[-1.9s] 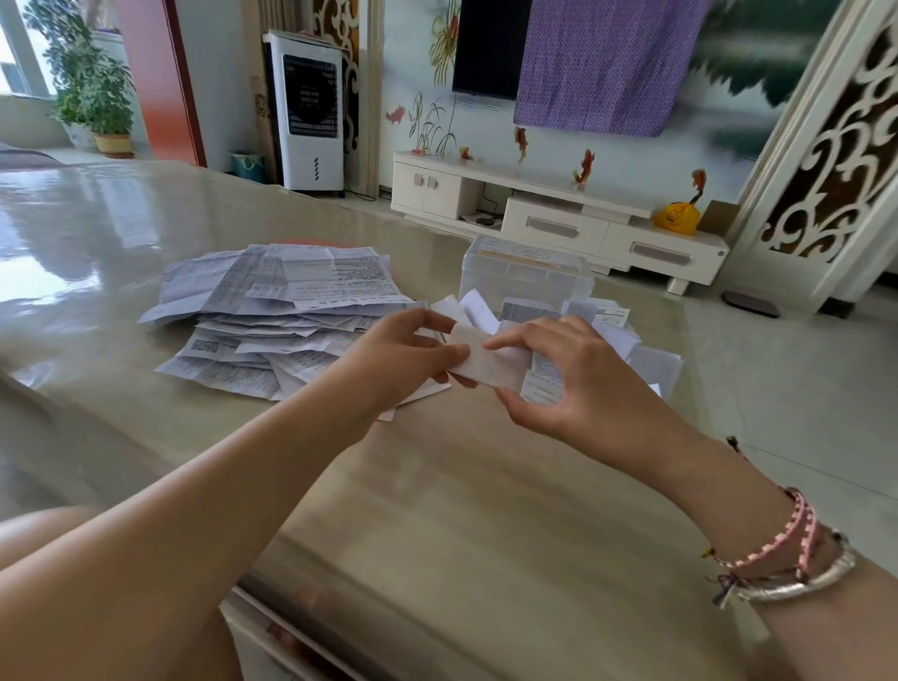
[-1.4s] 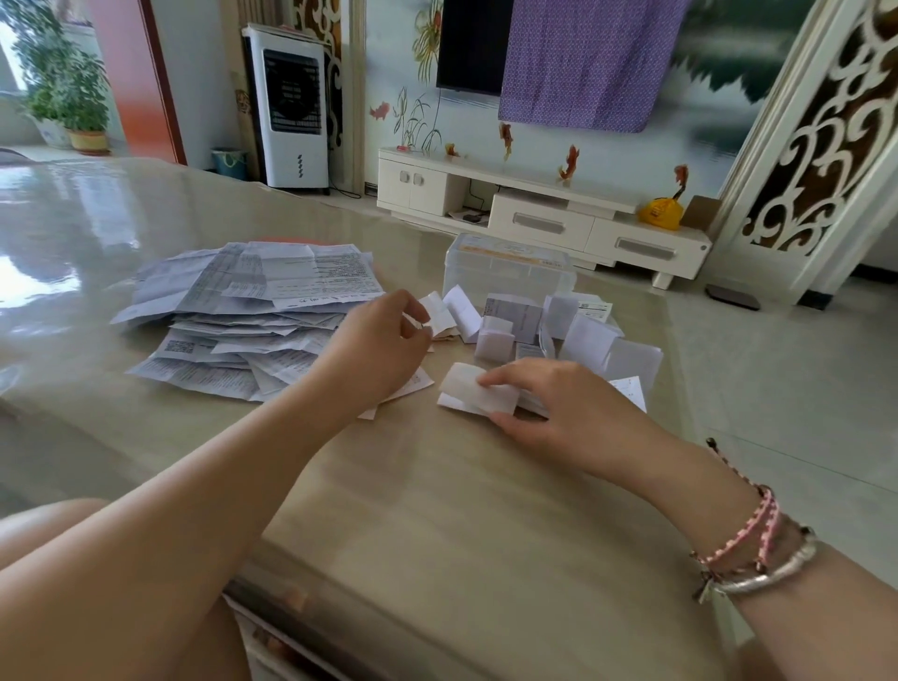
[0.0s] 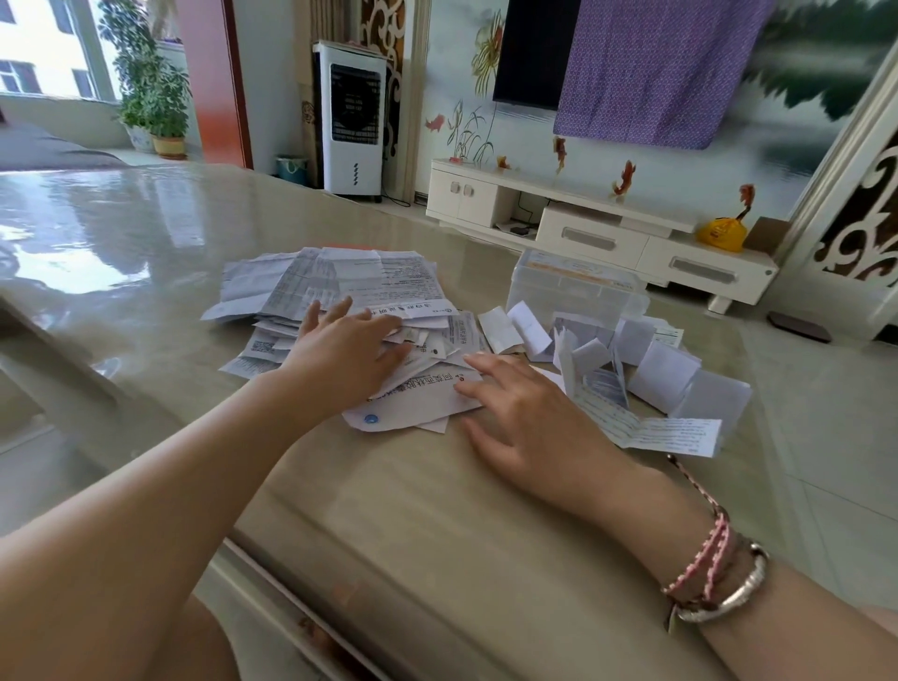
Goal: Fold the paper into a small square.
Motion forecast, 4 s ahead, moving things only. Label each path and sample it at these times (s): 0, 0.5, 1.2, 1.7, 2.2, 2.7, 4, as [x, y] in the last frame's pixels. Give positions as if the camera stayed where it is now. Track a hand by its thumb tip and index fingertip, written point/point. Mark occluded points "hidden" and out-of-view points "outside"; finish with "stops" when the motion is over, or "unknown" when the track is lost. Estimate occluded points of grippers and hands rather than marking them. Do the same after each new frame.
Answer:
small white leaflet with blank back: [390, 285] [403, 305] [450, 390] [468, 398] [476, 429] [483, 442] [496, 438]
left hand: [408, 339]/[402, 316] [427, 364]/[410, 297] [448, 368]/[461, 384] [425, 404]/[421, 368] [465, 446]/[468, 407] [486, 467]/[477, 423] [481, 426]/[495, 412]
right hand: [467, 423]/[462, 388] [468, 415]/[458, 382] [490, 397]/[490, 377] [507, 383]/[510, 360] [491, 434]/[499, 380] [492, 471]/[482, 417] [528, 460]/[493, 421]

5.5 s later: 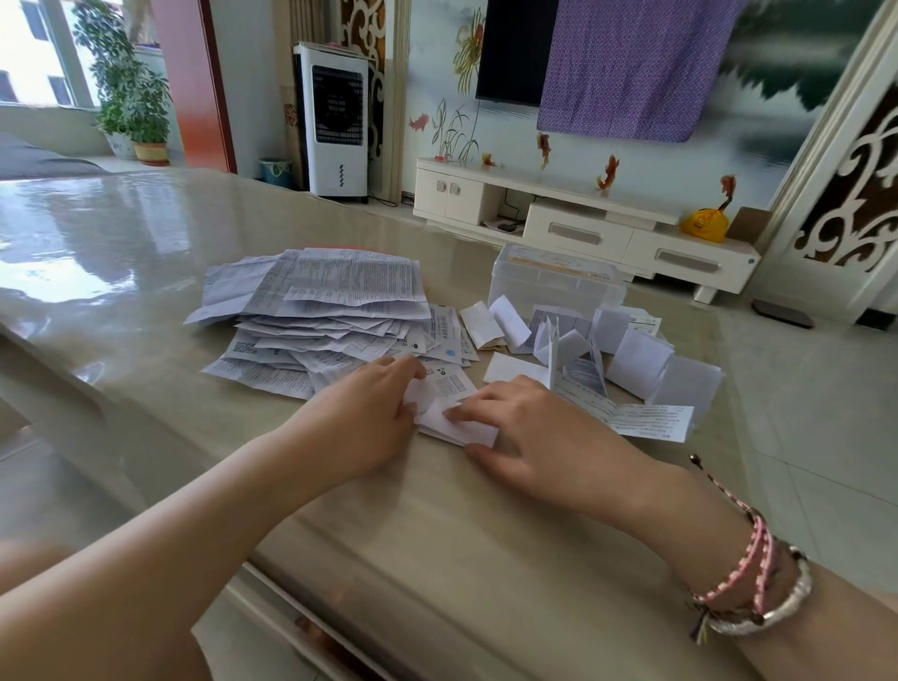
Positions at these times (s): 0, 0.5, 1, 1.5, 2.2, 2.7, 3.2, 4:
small folded white paper: [514, 371] [506, 362] [591, 344] [544, 365] stops
small white leaflet with blank back: [457, 420] [476, 388] [486, 376] [472, 384] [468, 381] [479, 381] [488, 385] [488, 385]
densely printed leaflet: [354, 279] [354, 279] [354, 279] [354, 279] [347, 276] [398, 317] [415, 373] [403, 400]
left hand: [419, 394]/[428, 361] [428, 388]/[436, 356] [399, 347]/[407, 341] [378, 322]/[376, 315] [402, 316]/[392, 309] [377, 324]/[391, 317] [407, 385]/[426, 351] [353, 424]/[393, 388]
right hand: [462, 436]/[441, 403] [489, 392]/[473, 379] [486, 375]/[494, 364] [458, 388]/[459, 377] [456, 391]/[456, 380] [452, 378]/[451, 328] [460, 389]/[438, 353] [466, 419]/[429, 404]

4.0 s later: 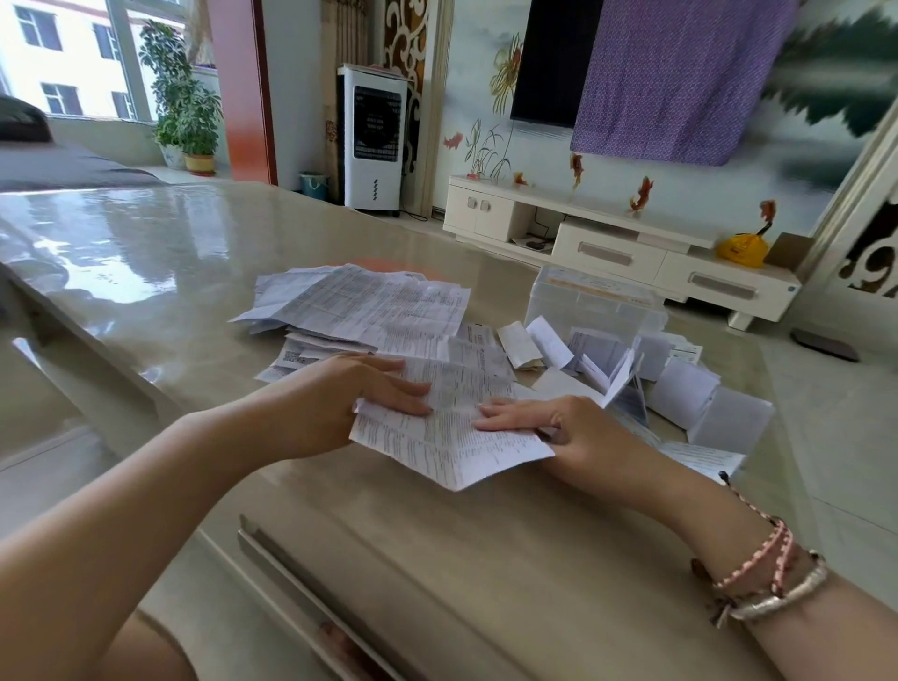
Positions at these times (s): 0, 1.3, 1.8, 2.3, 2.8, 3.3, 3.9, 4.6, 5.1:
left hand: [395, 438]/[436, 405] [413, 394]/[381, 354] [398, 384]/[390, 351] [445, 407]/[406, 400] [462, 426]/[406, 398] [454, 403]/[464, 367] [457, 430]/[464, 370] [406, 435]/[442, 399] [427, 433]/[443, 381]
right hand: [507, 440]/[472, 423] [489, 387]/[516, 399] [488, 383]/[516, 393] [469, 402]/[510, 377] [461, 437]/[488, 415] [493, 432]/[493, 403] [464, 434]/[474, 373] [519, 453]/[476, 382] [475, 446]/[461, 372]

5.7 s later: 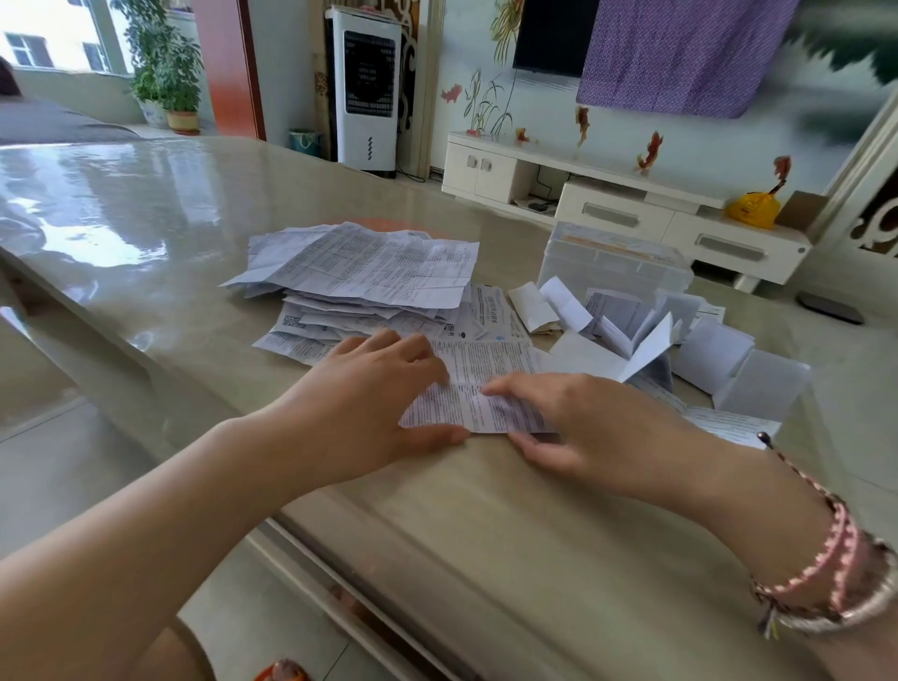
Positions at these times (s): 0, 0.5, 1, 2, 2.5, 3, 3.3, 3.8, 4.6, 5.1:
densely printed leaflet: [470, 386] [473, 386] [465, 394] [467, 392] [481, 393] [479, 393] [471, 395] [458, 399] [561, 427] [544, 415]
left hand: [473, 432]/[461, 376] [440, 367]/[416, 388] [425, 353]/[399, 357] [417, 382]/[438, 366] [466, 385]/[432, 368] [412, 379]/[424, 365] [363, 407]/[417, 377] [367, 383]/[399, 370] [522, 415]/[558, 422] [513, 415]/[513, 425]
right hand: [500, 425]/[473, 382] [512, 379]/[515, 395] [495, 362]/[517, 364] [490, 355]/[522, 333] [510, 395]/[521, 361] [561, 406]/[542, 364] [561, 411]/[514, 365] [505, 424]/[479, 378] [571, 449]/[557, 438] [543, 393]/[587, 423]

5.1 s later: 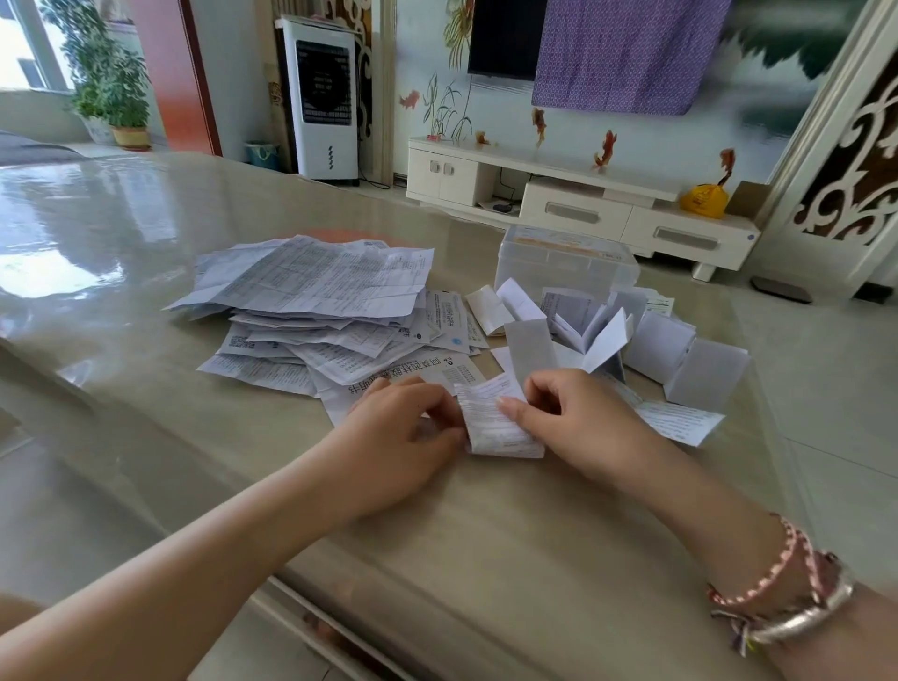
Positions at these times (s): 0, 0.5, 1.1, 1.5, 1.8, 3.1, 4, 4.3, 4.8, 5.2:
densely printed leaflet: [497, 418] [487, 428] [490, 428] [489, 428] [496, 426] [519, 422] [523, 380] [505, 398] [531, 401] [478, 390]
left hand: [466, 421]/[467, 430] [491, 427]/[454, 432] [493, 432]/[484, 423] [494, 426]/[490, 405] [498, 444]/[486, 398] [493, 421]/[484, 439] [479, 413]/[458, 383] [459, 365]/[435, 347] [422, 297]/[409, 262] [406, 328]/[379, 282]
right hand: [496, 396]/[539, 423] [496, 407]/[532, 428] [505, 392]/[520, 416] [505, 390]/[518, 412] [488, 418]/[524, 395] [497, 440]/[520, 373] [517, 370]/[535, 338] [532, 393]/[530, 356] [550, 377]/[559, 384] [472, 352]/[469, 366]

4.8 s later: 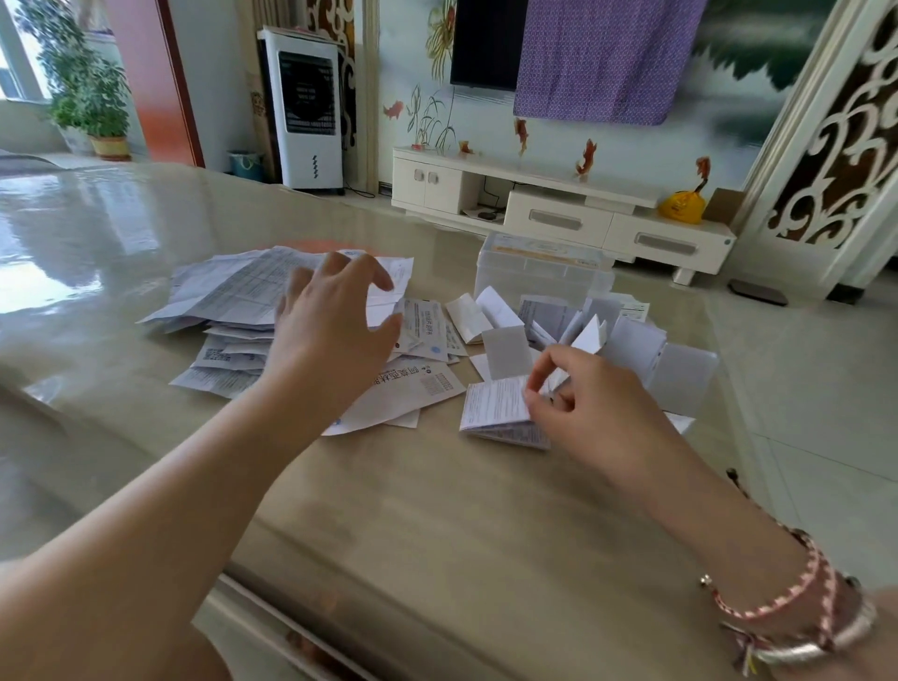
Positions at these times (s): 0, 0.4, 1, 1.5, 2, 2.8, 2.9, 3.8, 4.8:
densely printed leaflet: [501, 409] [442, 400] stops
leaflet with bold Chinese title: [288, 285] [300, 287] [283, 300] [331, 311] [326, 340] [308, 361] [308, 360] [328, 373] [348, 378]
left hand: [397, 307]/[385, 273] [383, 337]/[356, 292] [331, 339]/[339, 340] [268, 312]/[292, 296] [277, 338]/[241, 292] [341, 426]/[349, 367] [339, 424]/[347, 372] [290, 365]/[260, 314] [354, 392]/[360, 361]
right hand: [524, 384]/[532, 390] [444, 361]/[440, 375] [405, 364]/[402, 339] [439, 339]/[466, 283] [423, 335]/[437, 338] [360, 423]/[356, 364] [365, 422]/[358, 364] [413, 367]/[435, 338] [413, 392]/[390, 362]

